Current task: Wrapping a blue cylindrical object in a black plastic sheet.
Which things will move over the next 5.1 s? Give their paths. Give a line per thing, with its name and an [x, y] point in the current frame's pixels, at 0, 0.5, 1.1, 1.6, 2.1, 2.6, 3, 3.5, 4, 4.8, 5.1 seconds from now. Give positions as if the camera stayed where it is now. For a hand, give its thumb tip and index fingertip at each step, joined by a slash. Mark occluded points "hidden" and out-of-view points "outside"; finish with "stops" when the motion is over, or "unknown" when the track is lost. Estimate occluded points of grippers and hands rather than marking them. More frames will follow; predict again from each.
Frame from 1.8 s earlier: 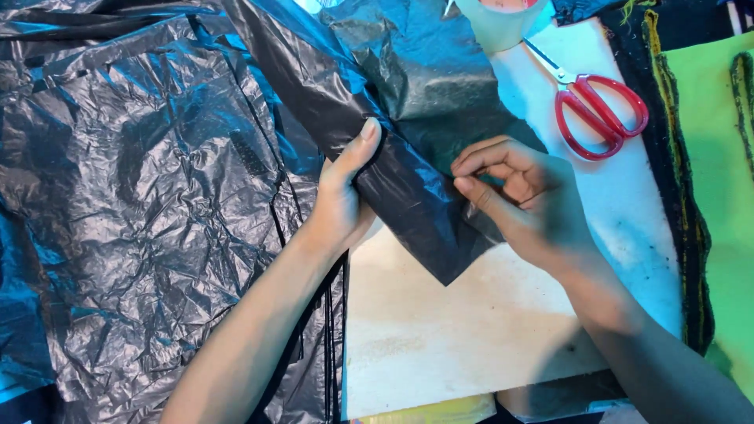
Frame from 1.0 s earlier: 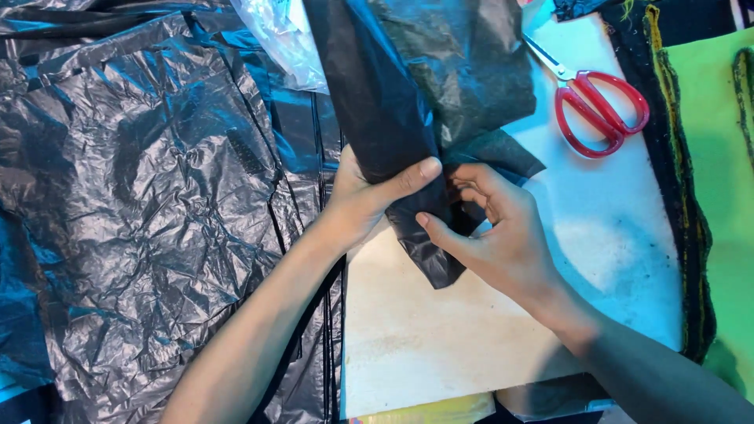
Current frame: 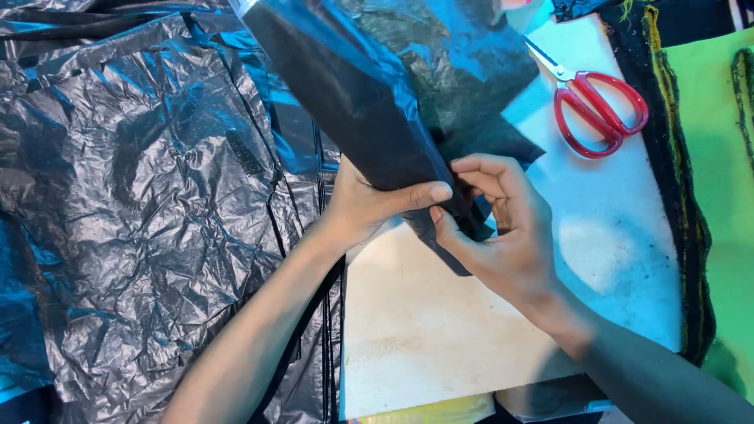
black plastic sheet rolled around a cylinder: [389, 130] [391, 127] [455, 190] [471, 243] [467, 225] [442, 149] [440, 140] [449, 169] stops
left hand: [445, 192]/[434, 173] [438, 184]/[425, 167] [470, 245]/[467, 209] [445, 300]/[483, 249] [441, 281]/[458, 245] [453, 185]/[452, 148] [462, 176]/[408, 108] [475, 189]/[433, 141] [471, 198]/[461, 188] [496, 352]/[435, 293] [465, 300]/[483, 275]
right hand: [436, 212]/[455, 165] [438, 208]/[452, 167] [524, 158]/[512, 136] [536, 168]/[532, 129] [599, 116]/[612, 126] [531, 123]/[525, 157] [484, 159]/[487, 150] [486, 148]/[494, 147] [478, 154]/[501, 132] [479, 146]/[498, 137] [479, 147]/[498, 140]

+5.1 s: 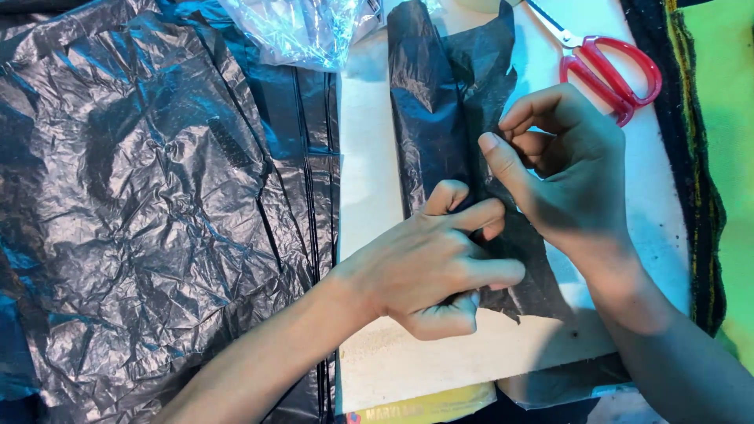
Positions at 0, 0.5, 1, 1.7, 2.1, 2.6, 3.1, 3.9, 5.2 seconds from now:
black plastic sheet rolled around a cylinder: [450, 159] [454, 162] [453, 169] [449, 177] [439, 186] [445, 191] [438, 191] [439, 188] [484, 213]
left hand: [468, 307]/[487, 279] [454, 245]/[464, 246] [452, 192]/[448, 178] [427, 180]/[433, 172] [436, 146]/[402, 147] [427, 142]/[414, 139] [411, 140]/[427, 132] [428, 148]/[398, 132] [472, 221]/[443, 204]
right hand: [485, 138]/[507, 130] [490, 137]/[511, 118] [481, 151]/[505, 124] [467, 175]/[479, 153] [437, 226]/[450, 151] [435, 231]/[442, 163] [424, 267]/[428, 221] [451, 194]/[479, 144] [628, 116]/[616, 117]

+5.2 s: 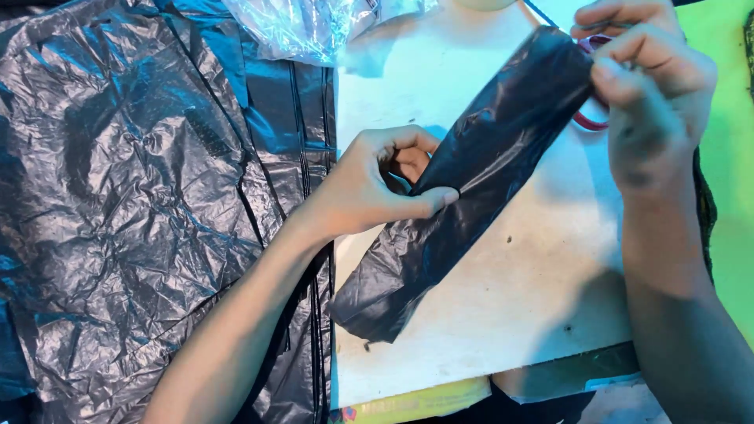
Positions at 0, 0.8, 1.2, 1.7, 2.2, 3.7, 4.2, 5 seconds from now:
black plastic sheet rolled around a cylinder: [465, 186] [468, 195] [471, 199] [467, 195] [447, 143] [454, 143] [432, 121] [442, 133]
left hand: [451, 193]/[422, 178] [451, 209]/[430, 188] [449, 214]/[436, 186] [446, 206]/[429, 182] [421, 133]/[395, 136] [431, 136]/[411, 120] [389, 98]/[360, 99] [409, 114]/[385, 103]
right hand: [603, 77]/[593, 82] [625, 111]/[620, 100] [639, 107]/[596, 99] [651, 93]/[601, 100] [501, 148]/[484, 114] [486, 137]/[486, 66] [464, 277]/[481, 204] [543, 227]/[514, 209]

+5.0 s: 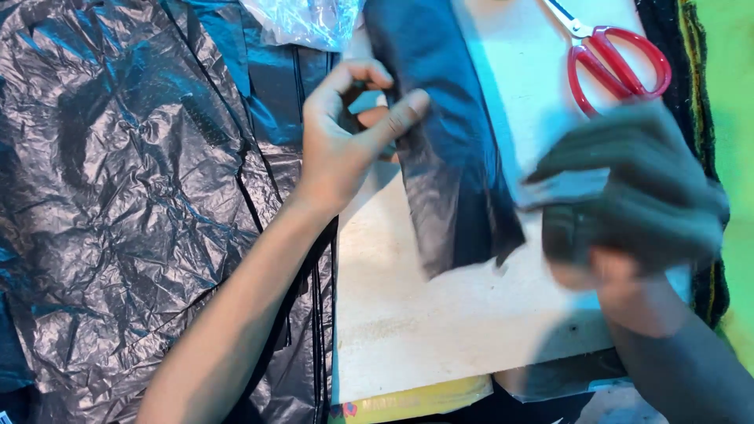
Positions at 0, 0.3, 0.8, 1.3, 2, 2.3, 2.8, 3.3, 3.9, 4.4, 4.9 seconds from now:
black plastic sheet rolled around a cylinder: [450, 124] [463, 141] [475, 135] [470, 135] [491, 127] [495, 136] [493, 137] [470, 139] [452, 133] [443, 126] [443, 127]
left hand: [416, 103]/[390, 91] [450, 158]/[398, 116] [443, 153]/[430, 122] [434, 136]/[426, 98] [436, 145]/[438, 130] [446, 148]/[447, 133] [453, 148]/[457, 126] [445, 169]/[462, 125] [417, 121]/[441, 83] [442, 143]/[426, 76] [451, 143]/[427, 73]
right hand: [557, 224]/[524, 204] [507, 120]/[498, 105] [502, 119]/[515, 145] [508, 113]/[499, 79] [511, 131]/[498, 89] [518, 130]/[509, 97] [502, 133]/[517, 105] [473, 174]/[472, 104] [486, 140]/[489, 142] [490, 126]/[493, 134] [481, 142]/[478, 123]

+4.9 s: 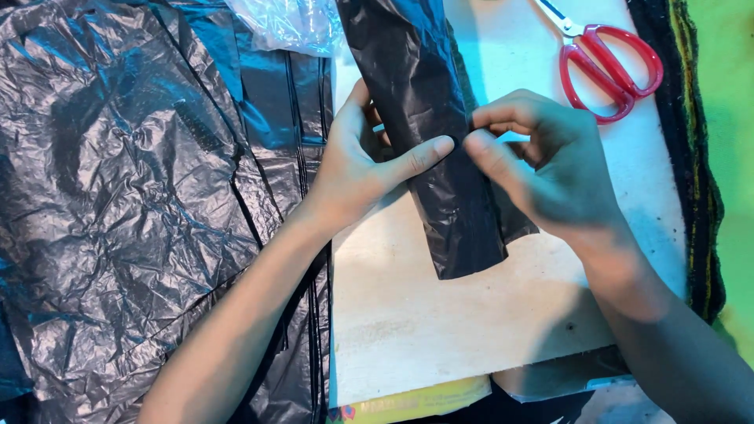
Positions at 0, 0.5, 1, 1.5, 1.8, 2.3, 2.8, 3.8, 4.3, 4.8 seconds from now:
black plastic sheet rolled around a cylinder: [434, 127] [438, 127] [429, 128] [426, 129] [448, 130] [442, 130] [479, 123] [479, 121] [485, 121] [498, 121]
left hand: [441, 144]/[417, 73] [438, 146]/[423, 77] [434, 145]/[417, 90] [436, 149]/[420, 89] [451, 155]/[396, 50] [431, 134]/[415, 71] [438, 140]/[426, 92] [431, 134]/[407, 118] [426, 129]/[405, 109] [448, 150]/[443, 106]
right hand: [472, 141]/[469, 122] [456, 165]/[462, 134] [471, 135]/[473, 106] [483, 129]/[457, 117] [494, 115]/[482, 105] [459, 164]/[478, 127] [474, 140]/[483, 106] [472, 148]/[470, 95] [493, 154]/[475, 96] [502, 151]/[495, 94]

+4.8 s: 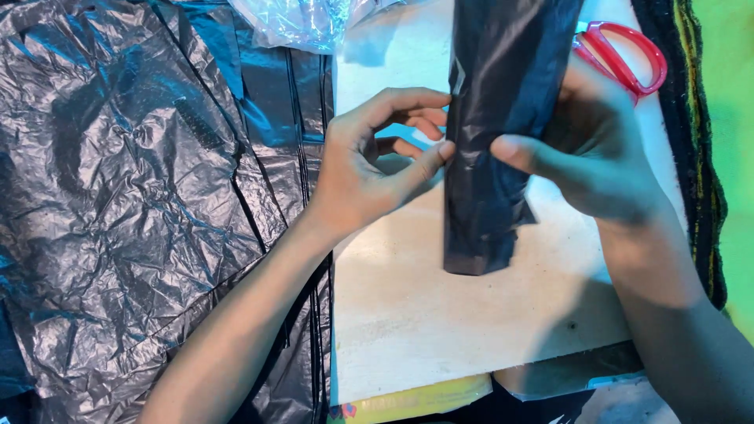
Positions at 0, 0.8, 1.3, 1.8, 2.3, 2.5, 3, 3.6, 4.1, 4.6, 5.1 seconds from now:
black plastic sheet rolled around a cylinder: [500, 118] [560, 86] [542, 93] [465, 113] [445, 138] [447, 137] [452, 145] [473, 183] [458, 144] [440, 137] [435, 137]
left hand: [449, 147]/[444, 103] [454, 158]/[453, 130] [413, 149]/[443, 109] [448, 145]/[454, 131] [436, 151]/[443, 137] [423, 137]/[434, 100] [447, 151]/[412, 54] [462, 203]/[466, 91] [431, 142]/[409, 52] [420, 126]/[390, 45] [459, 174]/[440, 87]
right hand: [503, 148]/[496, 90] [577, 57]/[615, 18] [563, 62]/[594, 27] [461, 163]/[481, 104] [505, 131]/[510, 46] [492, 114]/[517, 48] [495, 105]/[513, 66] [586, 44]/[577, 55] [552, 70]/[548, 42] [488, 121]/[472, 104] [471, 137]/[473, 116]

